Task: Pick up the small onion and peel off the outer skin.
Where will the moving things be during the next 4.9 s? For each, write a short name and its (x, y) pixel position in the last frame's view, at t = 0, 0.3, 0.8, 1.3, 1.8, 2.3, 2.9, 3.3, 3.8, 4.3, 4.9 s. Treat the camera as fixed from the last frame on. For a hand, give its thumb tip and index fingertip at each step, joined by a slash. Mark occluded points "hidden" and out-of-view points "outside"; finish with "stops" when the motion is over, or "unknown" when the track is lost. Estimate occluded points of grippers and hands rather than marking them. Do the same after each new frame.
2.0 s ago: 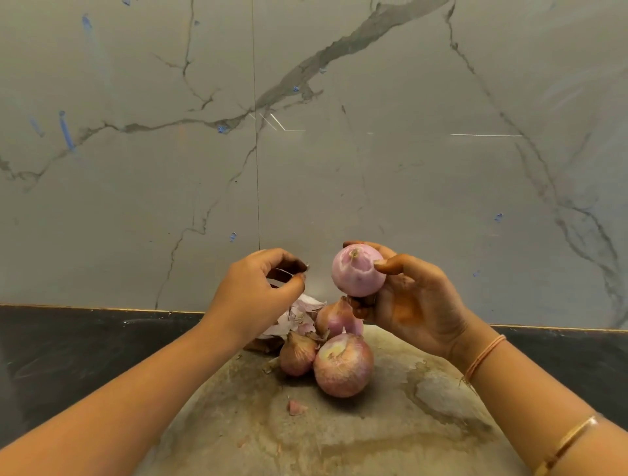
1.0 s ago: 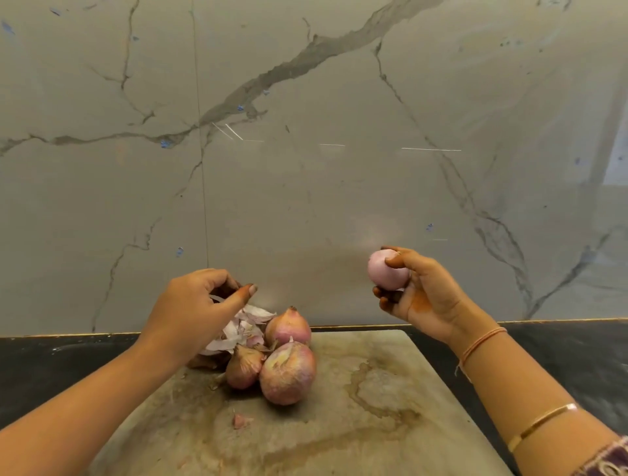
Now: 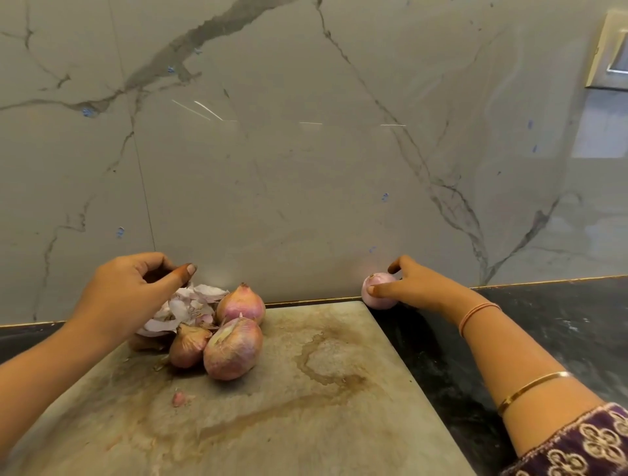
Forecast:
small red onion: (188, 347) (188, 347) (188, 347) (177, 342) (227, 266) (213, 273) (216, 269) (234, 264) (221, 265) (220, 272) (224, 265)
left hand: (195, 264)/(183, 289) (200, 266)/(189, 273) (194, 274)/(175, 272) (189, 264)/(179, 266) (201, 258)/(210, 248) (207, 263)/(208, 256) (190, 252)/(196, 249) (172, 254)/(175, 255) (224, 274)/(211, 253) (220, 270)/(208, 255) (208, 260)/(209, 252)
right hand: (365, 285)/(382, 269) (355, 272)/(374, 249) (202, 308)/(214, 279) (160, 349)/(168, 320) (211, 281)/(216, 246) (197, 290)/(200, 256) (207, 277)/(207, 250) (221, 273)/(221, 251) (224, 260)/(209, 245) (215, 287)/(204, 240) (214, 274)/(209, 248)

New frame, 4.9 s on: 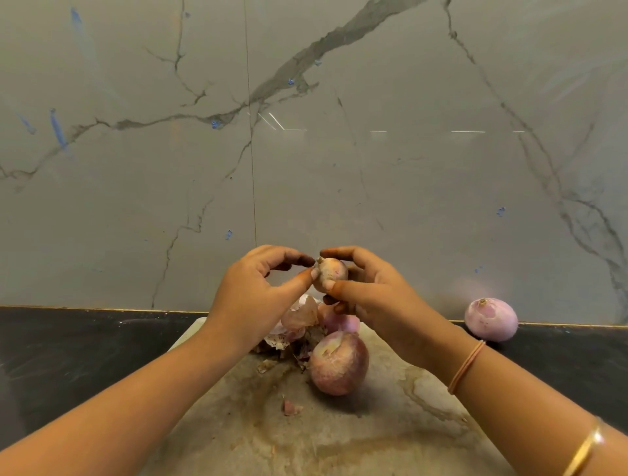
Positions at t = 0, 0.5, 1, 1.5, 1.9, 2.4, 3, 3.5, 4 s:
left hand: (315, 269)/(318, 261) (306, 268)/(310, 268) (295, 258)/(300, 257) (282, 257)/(291, 248) (324, 271)/(322, 266) (308, 265)/(307, 264) (287, 259)/(291, 261) (319, 276)/(318, 269) (293, 260)/(295, 257)
right hand: (320, 284)/(315, 256) (306, 289)/(300, 257) (316, 276)/(318, 252) (329, 284)/(321, 248) (315, 285)/(311, 260) (313, 277)/(314, 248) (322, 281)/(319, 260) (317, 282)/(319, 261) (323, 288)/(308, 265)

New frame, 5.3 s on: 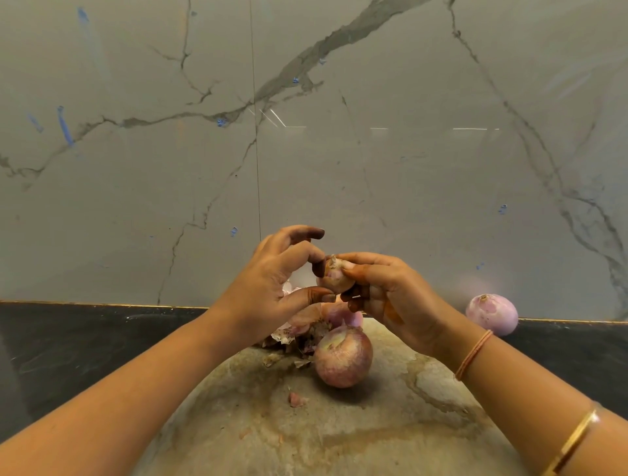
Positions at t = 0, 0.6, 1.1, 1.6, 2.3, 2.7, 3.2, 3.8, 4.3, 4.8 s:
small red onion: (338, 275) (339, 269) (340, 271) (346, 261) (333, 276) (327, 279) (323, 282) (329, 276) (340, 269) (339, 269)
left hand: (336, 293)/(336, 270) (329, 283)/(332, 270) (330, 280)/(331, 264) (313, 272)/(314, 271) (324, 270)/(322, 256) (322, 279)/(325, 266) (308, 268)/(313, 271) (313, 264)/(306, 266) (325, 273)/(335, 253) (317, 274)/(326, 265)
right hand: (341, 266)/(318, 267) (341, 257)/(323, 266) (337, 264)/(323, 258) (350, 261)/(332, 242) (330, 285)/(321, 255) (322, 289)/(312, 256) (317, 290)/(310, 260) (320, 283)/(317, 255) (340, 260)/(326, 253) (334, 260)/(322, 254)

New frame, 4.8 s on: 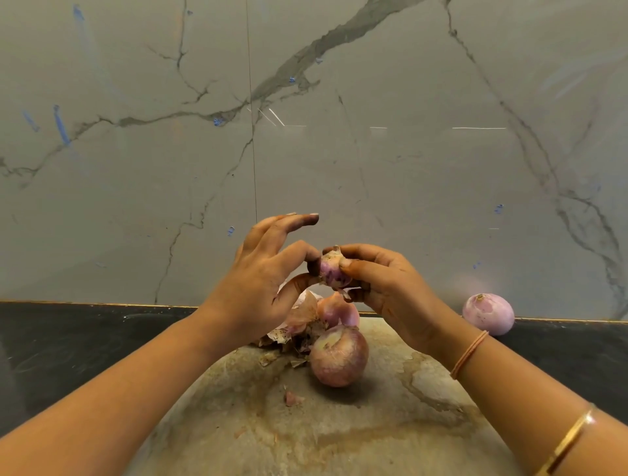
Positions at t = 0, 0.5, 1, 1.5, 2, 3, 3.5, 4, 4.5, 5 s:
small red onion: (335, 269) (349, 251) (332, 264) (332, 263) (338, 258) (353, 252) (337, 266) (337, 266) (339, 262) (348, 254)
left hand: (313, 273)/(322, 265) (306, 268)/(310, 270) (319, 268)/(325, 251) (319, 266)/(321, 245) (319, 270)/(319, 265) (312, 272)/(313, 274) (322, 270)/(327, 247) (322, 269)/(321, 258) (319, 272)/(324, 262) (305, 266)/(314, 264)
right hand: (330, 260)/(319, 253) (355, 247)/(338, 238) (330, 263)/(321, 251) (336, 260)/(322, 255) (344, 246)/(326, 252) (351, 247)/(337, 238) (337, 248)/(321, 262) (337, 245)/(325, 261) (343, 245)/(328, 257) (344, 257)/(334, 241)

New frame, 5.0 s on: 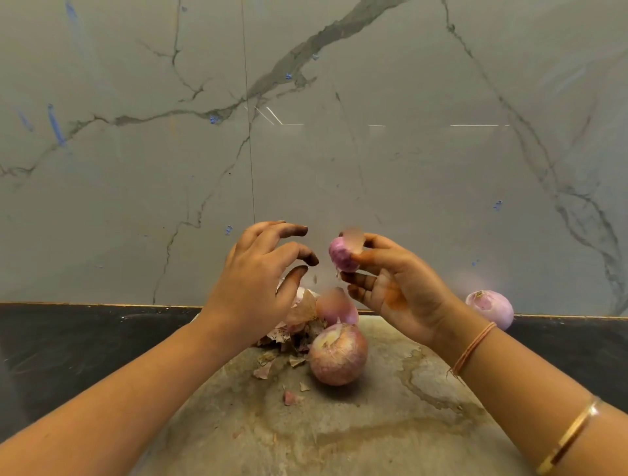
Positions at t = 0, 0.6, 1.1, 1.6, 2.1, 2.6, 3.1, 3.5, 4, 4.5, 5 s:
small red onion: (346, 252) (324, 269) (326, 274) (331, 270) (327, 274) (325, 267) (338, 267) (337, 271) (338, 273) (336, 277) (351, 259)
left hand: (304, 265)/(312, 263) (317, 266)/(319, 254) (317, 276)/(321, 269) (321, 270)/(322, 253) (312, 262)/(314, 260) (280, 252)/(282, 251) (329, 284)/(337, 251) (320, 277)/(329, 267) (323, 281)/(331, 269) (325, 284)/(335, 266) (314, 283)/(322, 279)
right hand: (342, 255)/(332, 239) (321, 275)/(320, 249) (318, 284)/(311, 253) (314, 274)/(319, 247) (311, 275)/(317, 249) (322, 273)/(317, 247) (342, 259)/(320, 264) (338, 264)/(315, 271) (337, 264)/(320, 273) (334, 270)/(316, 267) (355, 253)/(335, 253)

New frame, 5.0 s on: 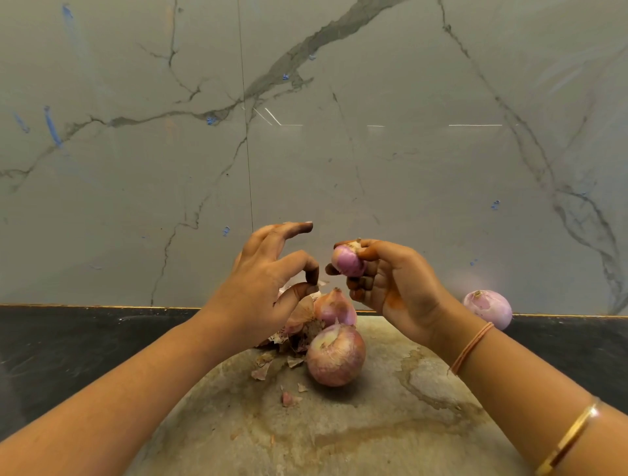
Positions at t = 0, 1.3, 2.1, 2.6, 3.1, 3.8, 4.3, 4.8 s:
small red onion: (348, 259) (336, 269) (338, 266) (337, 268) (335, 264) (334, 262) (328, 267) (322, 270)
left hand: (312, 284)/(320, 280) (321, 275)/(325, 264) (323, 273)/(327, 244) (320, 272)/(326, 261) (319, 265)/(316, 251) (289, 269)/(300, 262) (313, 269)/(319, 249) (313, 281)/(321, 264)
right hand: (353, 254)/(332, 253) (335, 258)/(316, 265) (341, 252)/(320, 262) (337, 253)/(315, 263) (336, 257)/(318, 252) (328, 271)/(315, 244) (330, 276)/(319, 245) (326, 279)/(313, 250)

